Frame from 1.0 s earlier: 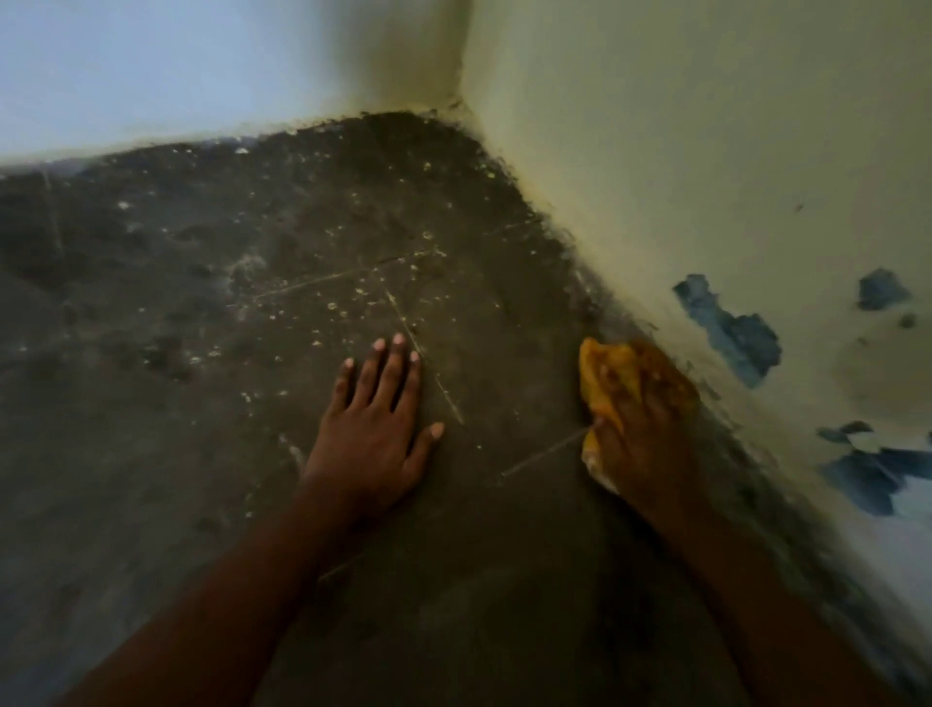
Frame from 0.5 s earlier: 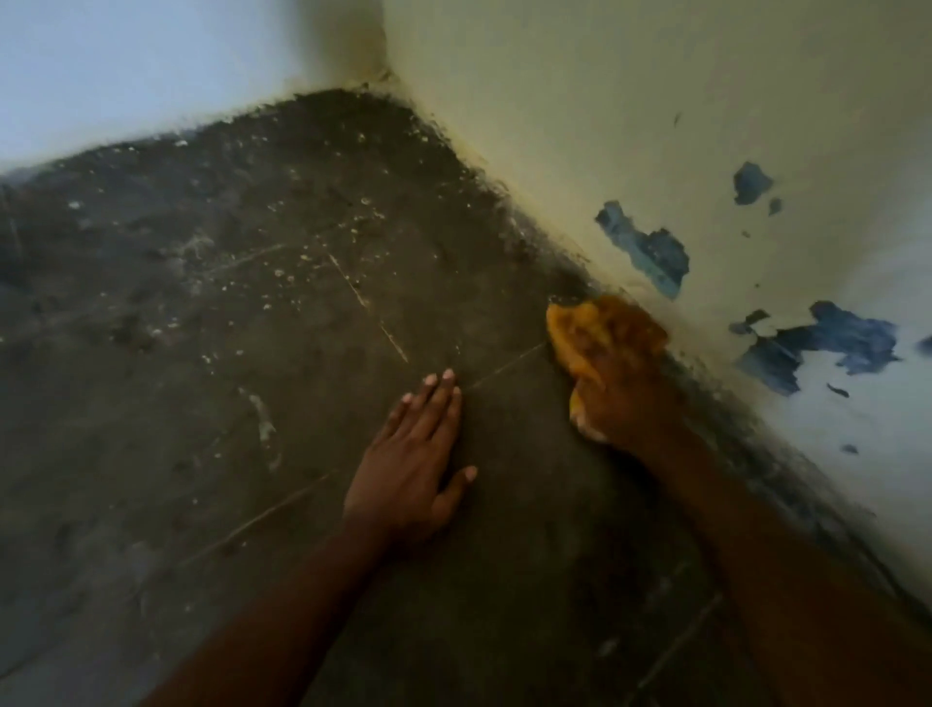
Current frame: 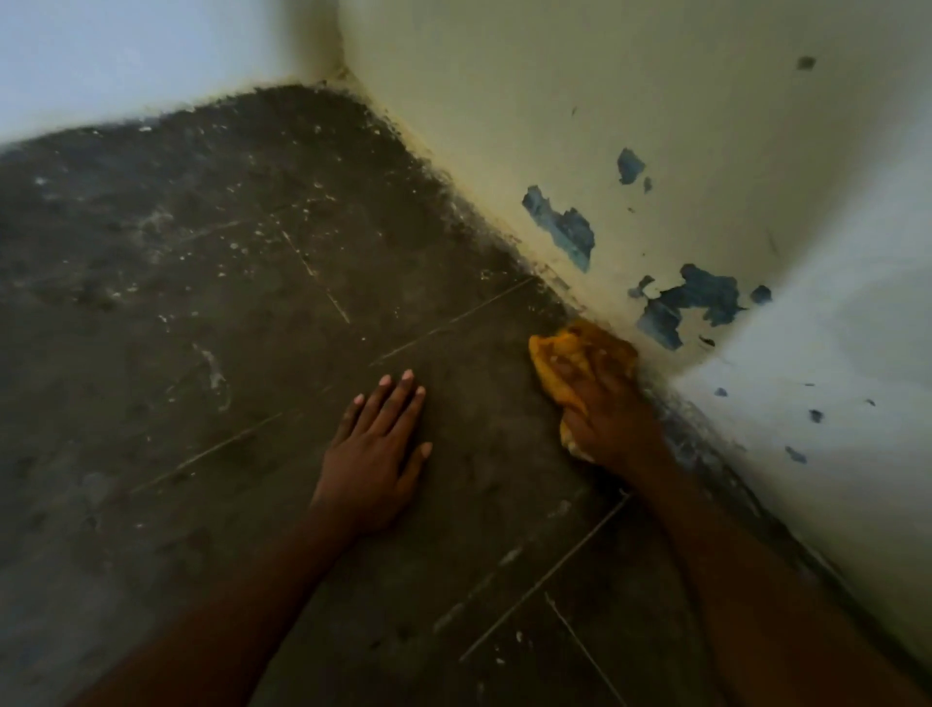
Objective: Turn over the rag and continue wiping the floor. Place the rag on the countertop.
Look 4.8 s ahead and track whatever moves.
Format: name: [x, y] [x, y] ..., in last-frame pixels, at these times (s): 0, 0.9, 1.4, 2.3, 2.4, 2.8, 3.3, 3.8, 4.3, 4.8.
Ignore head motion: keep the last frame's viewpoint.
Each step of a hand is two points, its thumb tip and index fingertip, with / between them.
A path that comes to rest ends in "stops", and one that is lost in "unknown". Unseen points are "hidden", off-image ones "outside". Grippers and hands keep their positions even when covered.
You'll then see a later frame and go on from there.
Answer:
orange rag: [580, 373] [512, 438] [582, 432] [470, 325] [443, 194] hidden hidden hidden hidden hidden
left hand: [426, 443]/[420, 385] [420, 452]/[413, 400] [426, 453]/[419, 400] [371, 254]/[397, 298] [338, 89]/[390, 155] unknown
right hand: [561, 409]/[558, 359] [482, 501]/[485, 432] [544, 476]/[563, 415] [458, 307]/[453, 288] [428, 182]/[414, 151] unknown

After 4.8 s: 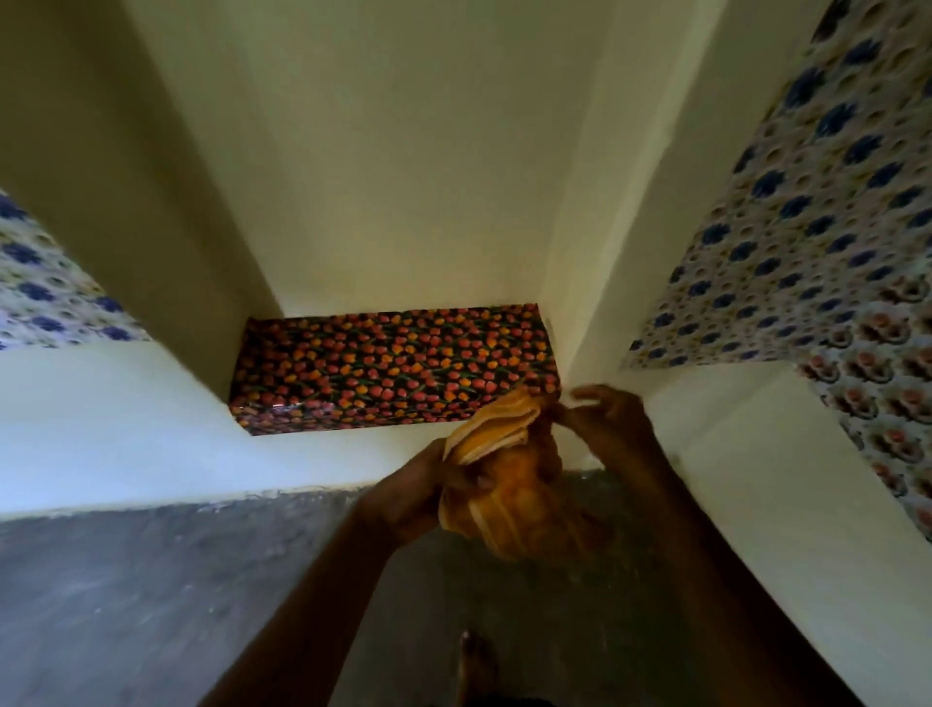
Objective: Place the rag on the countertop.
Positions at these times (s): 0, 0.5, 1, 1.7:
orange rag: [510, 478] [436, 379] [340, 318] [376, 335]
left hand: [489, 484]/[508, 443] [411, 363]/[425, 369] [322, 323]/[318, 283] [361, 319]/[353, 320]
right hand: [538, 406]/[560, 401] [441, 336]/[454, 329] [331, 300]/[384, 274] [389, 312]/[403, 314]

